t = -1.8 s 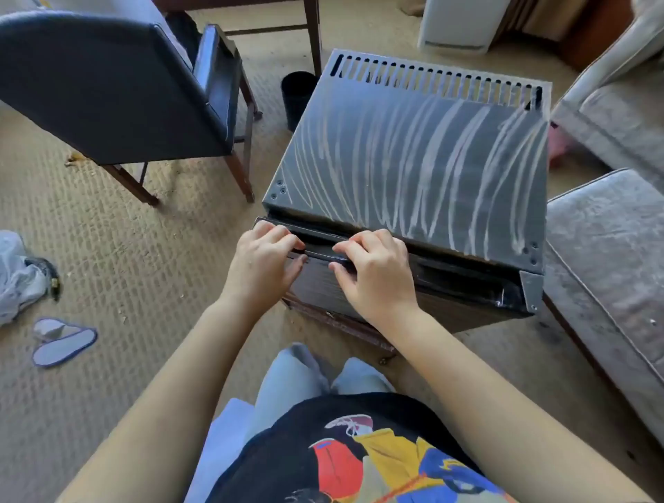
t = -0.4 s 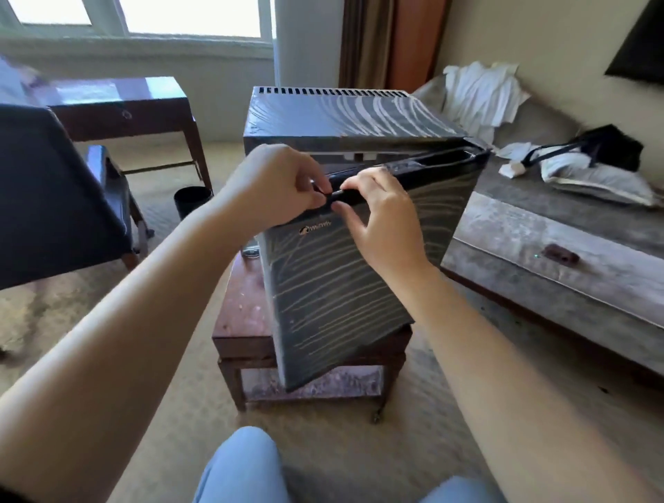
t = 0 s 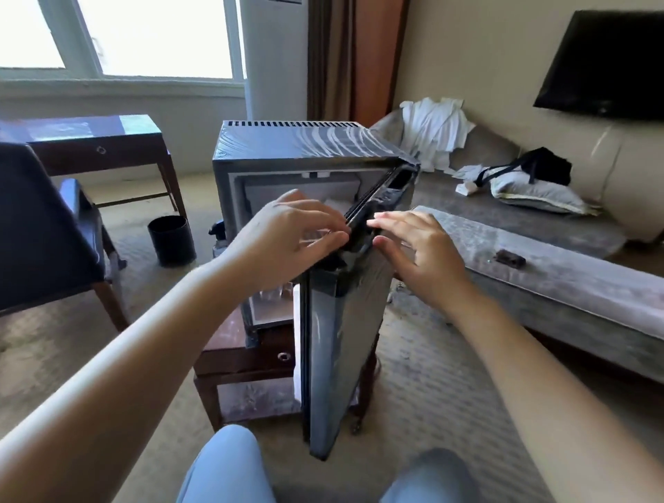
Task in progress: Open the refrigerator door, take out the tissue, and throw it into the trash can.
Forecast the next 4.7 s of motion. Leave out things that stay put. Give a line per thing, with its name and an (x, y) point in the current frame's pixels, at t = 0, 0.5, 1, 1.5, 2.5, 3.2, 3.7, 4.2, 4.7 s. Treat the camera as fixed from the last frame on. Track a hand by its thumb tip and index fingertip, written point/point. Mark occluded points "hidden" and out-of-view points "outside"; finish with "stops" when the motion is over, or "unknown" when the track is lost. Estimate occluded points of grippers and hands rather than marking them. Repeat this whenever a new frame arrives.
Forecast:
mini fridge door: (348, 306) (425, 318) (466, 305) (486, 285) stops
white tissue: hidden (332, 222) (332, 222) (332, 222) (326, 224) (304, 258) (286, 274) (178, 259) (25, 226)
white tissue: hidden (340, 211) (340, 211) (340, 211) (340, 211) (318, 221) (309, 238) (224, 249) (78, 229)
left hand: (346, 234)/(348, 231) (378, 283)/(385, 274) (372, 297)/(377, 288) (319, 289)/(326, 280) (292, 254)/(295, 246) (283, 259)/(281, 254) (263, 275)/(272, 262) (153, 271)/(155, 270) outside/(20, 242)
right hand: (376, 234)/(369, 222) (484, 266)/(482, 242) (588, 262)/(568, 232) (415, 279)/(416, 263) (343, 227)/(344, 219) (323, 246)/(327, 244) (319, 269)/(309, 269) (236, 266)/(228, 265) (112, 233)/(103, 232)

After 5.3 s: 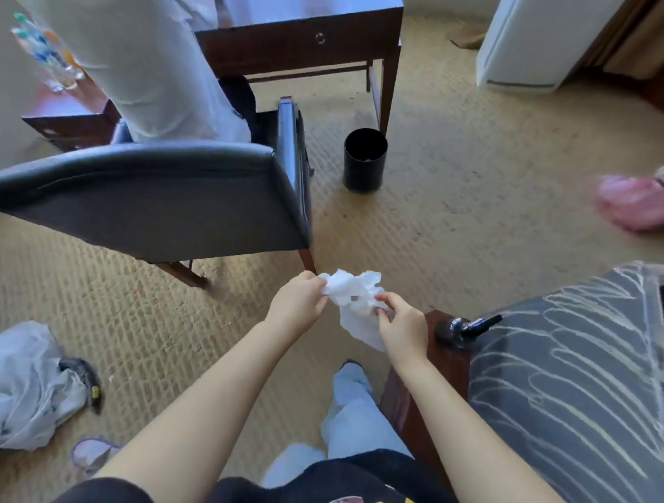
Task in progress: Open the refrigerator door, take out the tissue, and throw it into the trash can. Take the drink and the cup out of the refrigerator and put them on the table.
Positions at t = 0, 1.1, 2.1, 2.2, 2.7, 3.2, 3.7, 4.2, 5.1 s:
white tissue: (340, 287) (369, 98) (363, 130) (362, 131) (367, 135) (367, 135) (367, 135) hidden hidden
white tissue: (363, 311) (400, 129) (372, 149) (371, 149) (372, 143) (372, 143) (372, 143) hidden hidden
left hand: (323, 291)/(322, 288) (354, 85)/(356, 89) (356, 125)/(357, 126) (356, 125)/(357, 127) (363, 115)/(364, 115) (389, 9)/(392, 12) outside outside/(589, 1) (491, 315)/(483, 324)
right hand: (381, 309)/(374, 299) (410, 102)/(405, 99) (377, 131)/(372, 129) (376, 129)/(372, 129) (385, 121)/(383, 120) (414, 10)/(414, 6) outside (573, 44)/(579, 38) (411, 357)/(424, 356)

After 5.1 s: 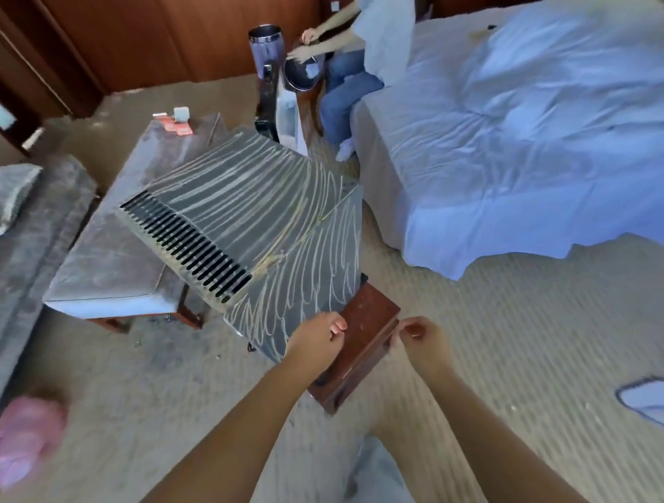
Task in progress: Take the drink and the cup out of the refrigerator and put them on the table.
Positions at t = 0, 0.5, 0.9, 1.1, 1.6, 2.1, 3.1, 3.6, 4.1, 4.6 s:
left hand: (336, 333)/(345, 330) (412, 256)/(412, 251) (417, 199)/(414, 197) (408, 181)/(404, 178) (367, 184)/(357, 184) (351, 187)/(335, 189) (350, 209)/(341, 215) (375, 180)/(369, 187) (380, 204)/(372, 209) (393, 238)/(388, 246)
right hand: (406, 334)/(397, 329) (475, 262)/(469, 257) (479, 200)/(469, 199) (473, 181)/(466, 179) (394, 158)/(390, 159) (348, 177)/(346, 176) (327, 200)/(318, 201) (345, 176)/(336, 177) (338, 201)/(307, 198) (320, 241)/(282, 235)

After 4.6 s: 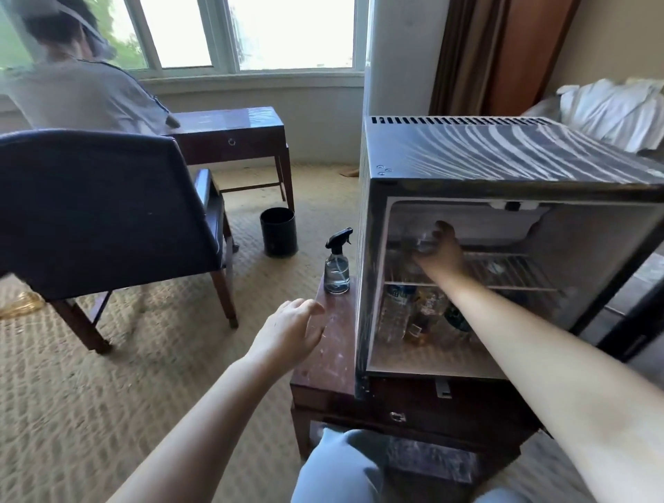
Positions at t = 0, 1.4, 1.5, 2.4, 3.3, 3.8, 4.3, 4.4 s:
clear glass cup: (420, 245) (326, 374) (320, 367) (323, 352) stops
yellow-capped orange drink bottle: (424, 313) (424, 313) (424, 313) (424, 313) (427, 310) (429, 309) (428, 323) (430, 332)
left hand: (323, 323)/(323, 305) (345, 385)/(322, 353) (340, 376)/(317, 347) (351, 360)/(338, 354) (398, 377)/(399, 368) (387, 376)/(389, 366) (382, 382)/(384, 374) (384, 385)/(388, 378)
right hand: (401, 252)/(437, 222) (392, 411)/(408, 369) (398, 407)/(411, 372) (424, 364)/(442, 347) (418, 303)/(440, 288) (417, 304)/(444, 287) (418, 310)/(444, 298) (417, 314)/(445, 305)

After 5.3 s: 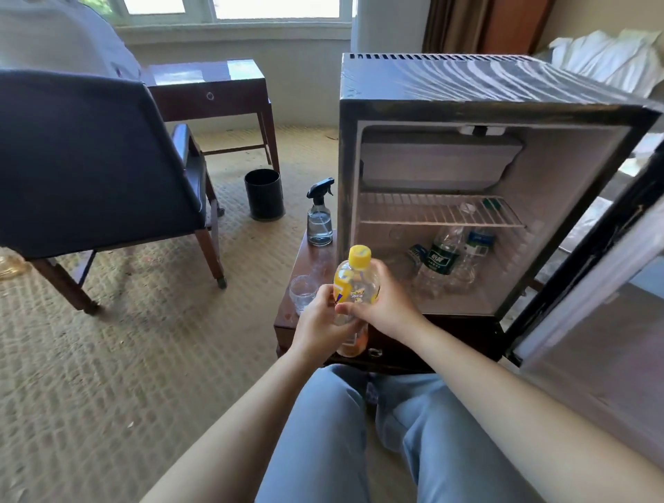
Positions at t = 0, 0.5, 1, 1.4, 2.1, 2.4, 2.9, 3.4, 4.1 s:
yellow-capped orange drink bottle: (355, 299) (265, 244) (290, 231) (303, 238) (309, 224) stops
green-capped water bottle with blue label: (405, 263) (405, 263) (405, 263) (405, 263) (405, 263) (405, 263) (405, 261) (396, 278) (283, 279)
left hand: (366, 318)/(346, 304) (281, 254)/(259, 242) (302, 237)/(281, 231) (311, 243)/(295, 236) (319, 261)/(318, 259) (388, 285)/(386, 284) (411, 276)/(400, 253) (405, 288)/(384, 282) (300, 299)/(276, 282)
right hand: (335, 308)/(356, 265) (357, 296)/(364, 284) (370, 286)/(373, 281) (373, 297)/(372, 289) (394, 280)/(398, 286) (410, 310)/(413, 309) (433, 324)/(435, 320) (423, 330)/(422, 325) (388, 347)/(386, 343)

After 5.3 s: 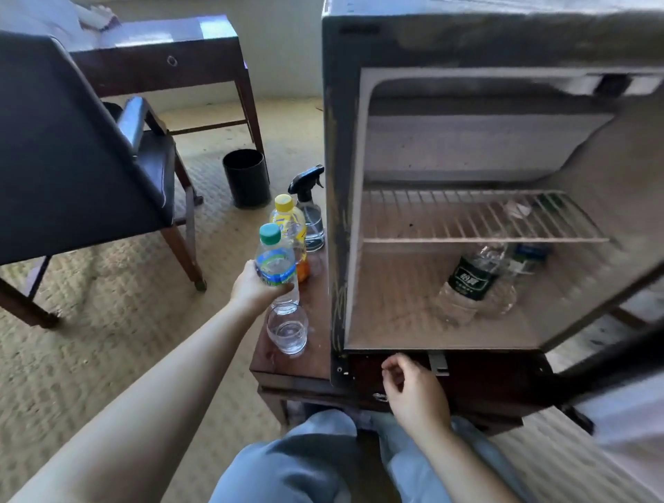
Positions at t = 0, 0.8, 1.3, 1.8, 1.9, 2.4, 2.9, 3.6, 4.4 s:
white-capped water bottle with dark green label: (471, 279) (471, 279) (469, 267) (459, 303) (452, 322) (317, 387) (277, 266) (311, 258) (314, 270)
left hand: (294, 284)/(267, 266) (396, 353)/(388, 330) (384, 364)/(377, 344) (368, 357)/(370, 345) (376, 354)/(371, 337) (318, 352)/(308, 311) (278, 193)/(255, 173) (320, 220)/(313, 204) (304, 310)/(305, 293)
right hand: (386, 374)/(382, 370) (462, 296)/(482, 290) (448, 265)/(498, 277) (435, 306)/(463, 300) (429, 335)/(453, 324) (298, 410)/(328, 356) (381, 394)/(394, 354) (427, 350)/(431, 333) (484, 310)/(513, 293)

